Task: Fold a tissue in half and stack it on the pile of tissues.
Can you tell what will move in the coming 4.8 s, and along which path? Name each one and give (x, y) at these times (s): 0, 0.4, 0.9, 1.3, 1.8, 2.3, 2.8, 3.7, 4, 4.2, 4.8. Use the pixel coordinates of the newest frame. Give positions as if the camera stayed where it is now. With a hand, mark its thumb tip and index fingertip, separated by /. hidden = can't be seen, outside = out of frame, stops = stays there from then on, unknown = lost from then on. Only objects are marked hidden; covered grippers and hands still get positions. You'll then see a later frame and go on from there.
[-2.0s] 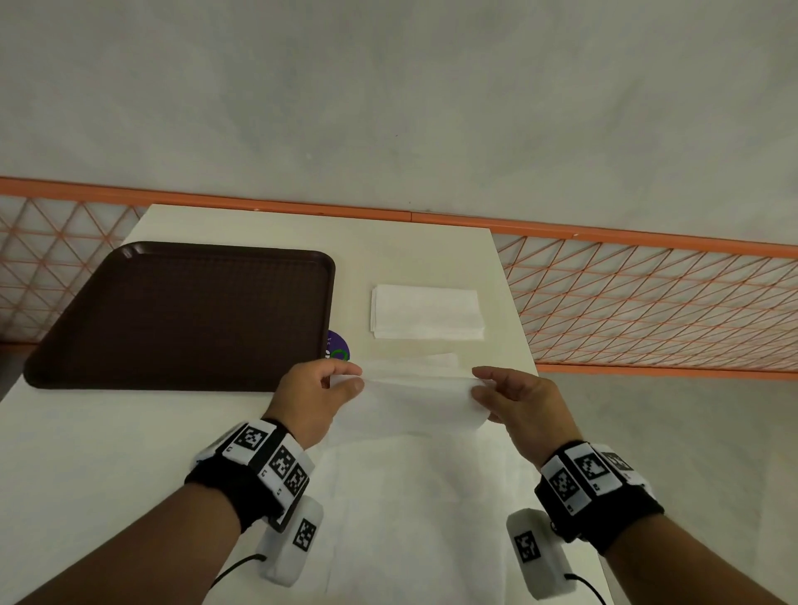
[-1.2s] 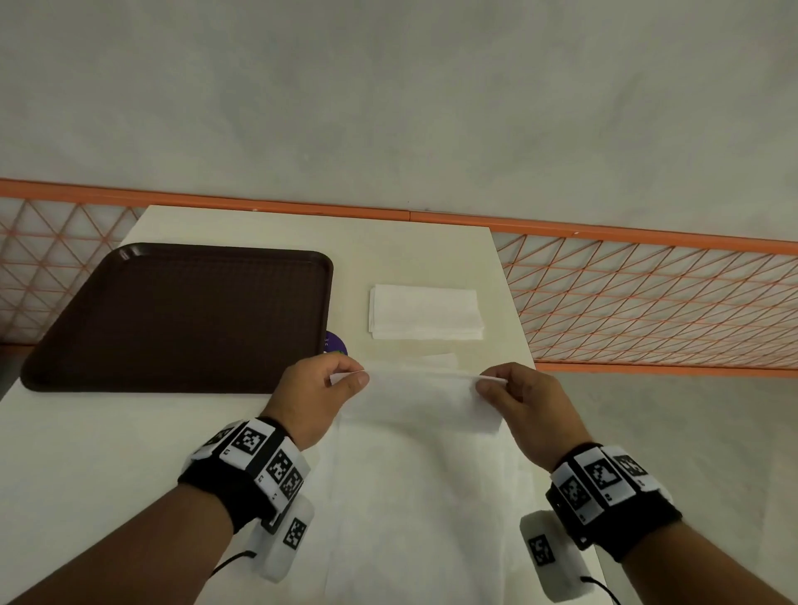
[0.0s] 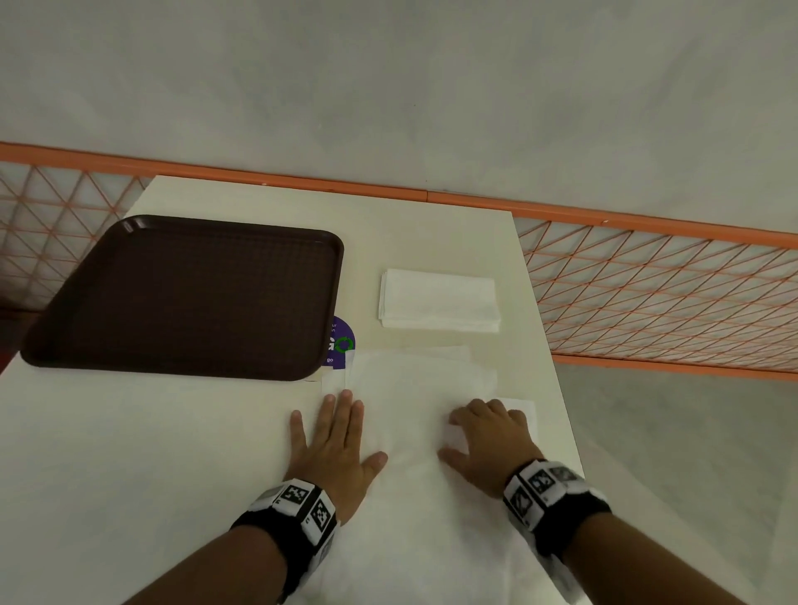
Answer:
white tissue: (409, 428) (410, 428) (435, 391) (461, 303) (440, 297) stops
white tissue: hidden hidden hidden (419, 414) (419, 414) (419, 414) (419, 414) (416, 423) (422, 407) (432, 402) (424, 404)
left hand: (377, 456)/(347, 441) (400, 441)/(400, 408) (386, 363)/(385, 364) (397, 409)/(393, 390) (393, 421)/(393, 393) (390, 399)/(381, 369) (384, 414)/(365, 391) (372, 405)/(356, 383) (341, 364)/(334, 378) (361, 353)/(362, 373) (376, 390)/(375, 361)
right hand: (439, 445)/(449, 418) (427, 455)/(411, 453) (484, 400)/(476, 396) (502, 306)/(501, 310) (477, 289)/(480, 296) (438, 339)/(446, 338) (455, 417)/(478, 397) (455, 405)/(460, 412) (453, 363)/(447, 370) (491, 364)/(485, 371) (481, 394)/(480, 371)

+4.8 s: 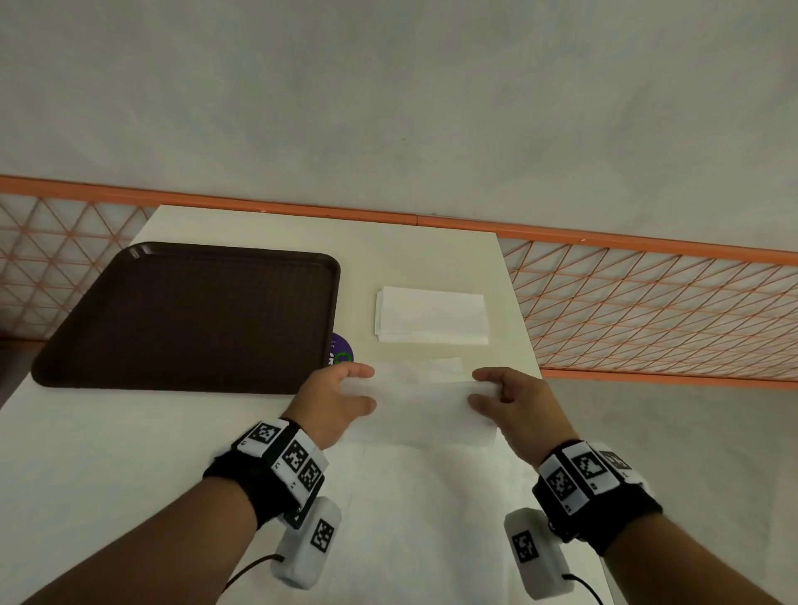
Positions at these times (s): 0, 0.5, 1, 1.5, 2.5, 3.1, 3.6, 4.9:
white tissue: (420, 412) (425, 405) (412, 436) (412, 439) (414, 438) (413, 440) (433, 395) (434, 314)
left hand: (375, 398)/(374, 371) (372, 365)/(375, 363) (366, 412)/(351, 390) (398, 456)/(364, 414) (397, 456)/(381, 399) (395, 456)/(382, 410) (391, 389)/(390, 382) (379, 384)/(375, 374)
right hand: (472, 398)/(471, 377) (482, 386)/(485, 390) (459, 434)/(474, 412) (439, 453)/(457, 417) (424, 447)/(425, 429) (451, 460)/(448, 453) (469, 368)/(472, 355) (463, 300)/(469, 309)

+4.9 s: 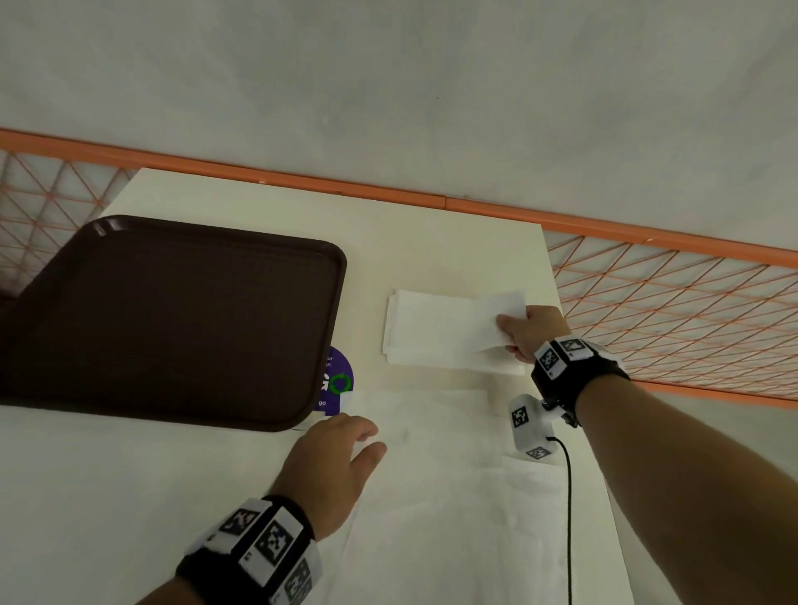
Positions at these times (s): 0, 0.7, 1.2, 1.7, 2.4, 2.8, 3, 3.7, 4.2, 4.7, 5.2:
white tissue: (459, 327) (459, 343) stops
white tissue: (430, 480) (430, 480) (412, 536) (397, 527) (386, 532) (415, 526) (421, 552) (411, 531) (410, 521) (427, 532) (456, 385)
left hand: (382, 434)/(378, 414) (381, 472)/(378, 453) (388, 530)/(378, 513) (330, 476)/(339, 473) (304, 481)/(307, 472) (334, 460)/(338, 460) (345, 482)/(344, 469) (380, 565)/(352, 473) (364, 527)/(350, 463) (364, 512)/(362, 503) (362, 428)/(367, 446)
right hand: (497, 316)/(503, 325) (424, 542)/(438, 480) (433, 566)/(451, 565) (470, 545)/(466, 515) (459, 513)/(458, 506) (503, 503)/(498, 512) (487, 516)/(503, 546) (433, 557)/(453, 486) (438, 540)/(444, 500) (478, 534)/(476, 515) (519, 379)/(517, 383)

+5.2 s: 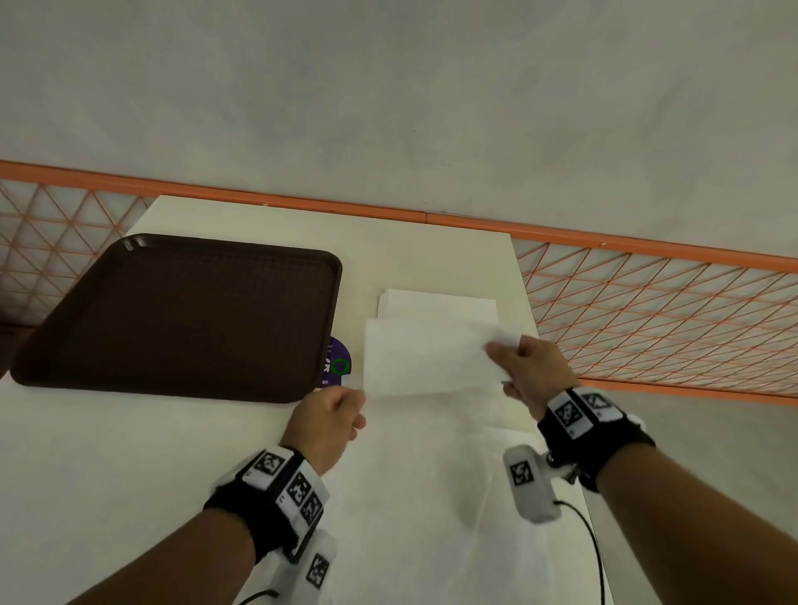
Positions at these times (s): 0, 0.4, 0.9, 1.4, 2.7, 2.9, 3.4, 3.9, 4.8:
white tissue: (436, 357) (442, 294) (437, 316) (441, 323) stops
white tissue: (418, 468) (418, 468) (418, 468) (418, 468) (408, 447) (409, 438) (430, 452) (420, 427) (420, 402)
left hand: (360, 390)/(364, 405) (383, 416)/(380, 404) (393, 419)/(383, 396) (390, 431)/(375, 404) (399, 387)/(387, 410) (385, 360)/(374, 384) (366, 399)/(373, 406) (354, 377)/(351, 357) (371, 379)/(371, 352)
right hand: (487, 347)/(486, 351) (483, 289)/(485, 296) (469, 312)/(493, 314) (417, 450)/(433, 416) (449, 445)/(460, 416) (465, 433)/(458, 433) (479, 413)/(475, 424) (484, 409)/(499, 373) (493, 403)/(497, 380)

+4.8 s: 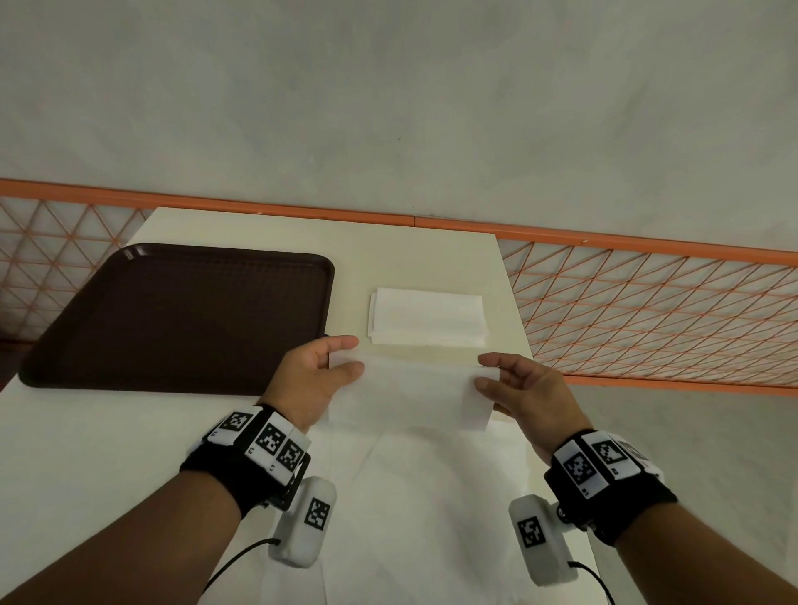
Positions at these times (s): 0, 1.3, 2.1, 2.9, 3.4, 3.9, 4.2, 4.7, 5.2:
white tissue: (411, 394) (413, 435) (406, 439) (433, 433) (438, 380) (442, 294) (428, 314) stops
left hand: (362, 367)/(361, 342) (368, 418)/(360, 389) (394, 453)/(361, 404) (394, 398)/(392, 397) (368, 359)/(369, 385) (392, 406)/(392, 396) (391, 393)/(391, 383) (393, 405)/(388, 388) (399, 434)/(382, 398)
right hand: (476, 385)/(479, 364) (455, 433)/(470, 401) (431, 459)/(445, 424) (472, 414)/(474, 409) (479, 379)/(476, 385) (471, 296)/(475, 302) (459, 305)/(462, 313) (434, 348)/(447, 346) (411, 433)/(422, 423)

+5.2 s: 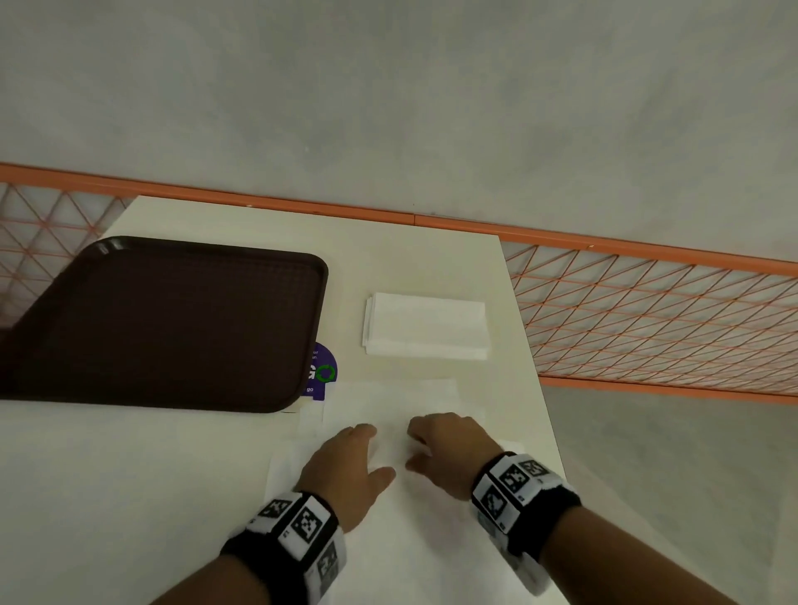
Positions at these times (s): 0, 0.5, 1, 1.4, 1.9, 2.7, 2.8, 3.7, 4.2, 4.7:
white tissue: (399, 459) (413, 462) (411, 449) (414, 438) (424, 441) (407, 465) (407, 463) (406, 477) (390, 476) (418, 472)
left hand: (394, 459)/(376, 417) (360, 423)/(354, 449) (338, 402)/(339, 404) (359, 413)/(359, 390) (357, 389)/(362, 391) (349, 417)/(344, 434) (353, 419)/(345, 434) (377, 495)/(347, 429) (388, 485)/(344, 428) (377, 462)/(374, 459)
right hand: (407, 459)/(419, 447) (472, 452)/(501, 469) (481, 431)/(485, 409) (474, 431)/(475, 413) (488, 409)/(486, 416) (463, 441)/(470, 458) (463, 440)/(471, 457) (447, 473)/(478, 432) (413, 465)/(411, 440) (456, 471)/(462, 452)

